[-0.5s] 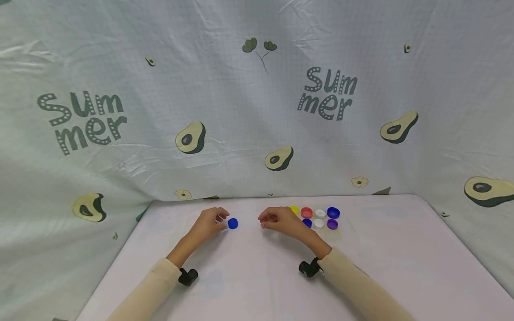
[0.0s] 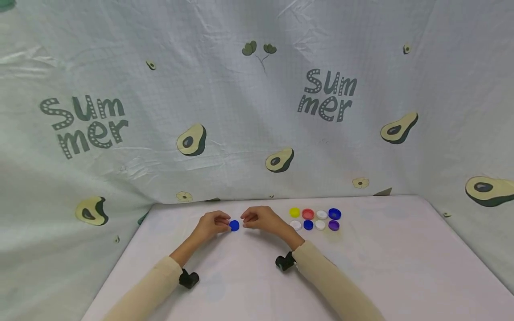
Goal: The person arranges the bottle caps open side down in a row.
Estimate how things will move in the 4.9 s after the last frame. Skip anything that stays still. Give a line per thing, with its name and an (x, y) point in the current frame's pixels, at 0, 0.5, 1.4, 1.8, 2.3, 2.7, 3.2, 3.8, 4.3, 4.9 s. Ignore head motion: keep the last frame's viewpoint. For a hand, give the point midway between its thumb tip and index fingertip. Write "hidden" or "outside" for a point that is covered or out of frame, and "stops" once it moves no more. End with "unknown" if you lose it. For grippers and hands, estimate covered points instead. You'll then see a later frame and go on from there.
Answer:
small blue bottle cap: (234, 226) (236, 225) (236, 223) (237, 220) (239, 216) (242, 213) (246, 209) (246, 208) (247, 208) (251, 208)
left hand: (226, 224) (230, 226) (231, 225) (232, 222) (235, 218) (237, 214) (239, 210) (240, 209) (241, 209) (246, 209)
right hand: (240, 222) (237, 223) (236, 224) (236, 220) (239, 217) (240, 213) (245, 208) (246, 206) (246, 207) (250, 208)

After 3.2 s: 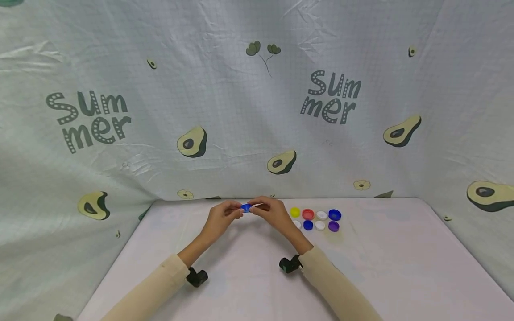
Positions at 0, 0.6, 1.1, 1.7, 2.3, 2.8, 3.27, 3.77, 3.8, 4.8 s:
small blue bottle cap: (247, 209) (247, 207) (248, 207) (252, 207) (262, 207) (270, 207) (276, 207) (277, 209) stops
left hand: (240, 209) (241, 208) (242, 208) (247, 208) (257, 208) (265, 207) (270, 207) (272, 209) stops
right hand: (246, 207) (247, 205) (247, 207) (251, 207) (261, 207) (269, 207) (274, 208) (276, 209) stops

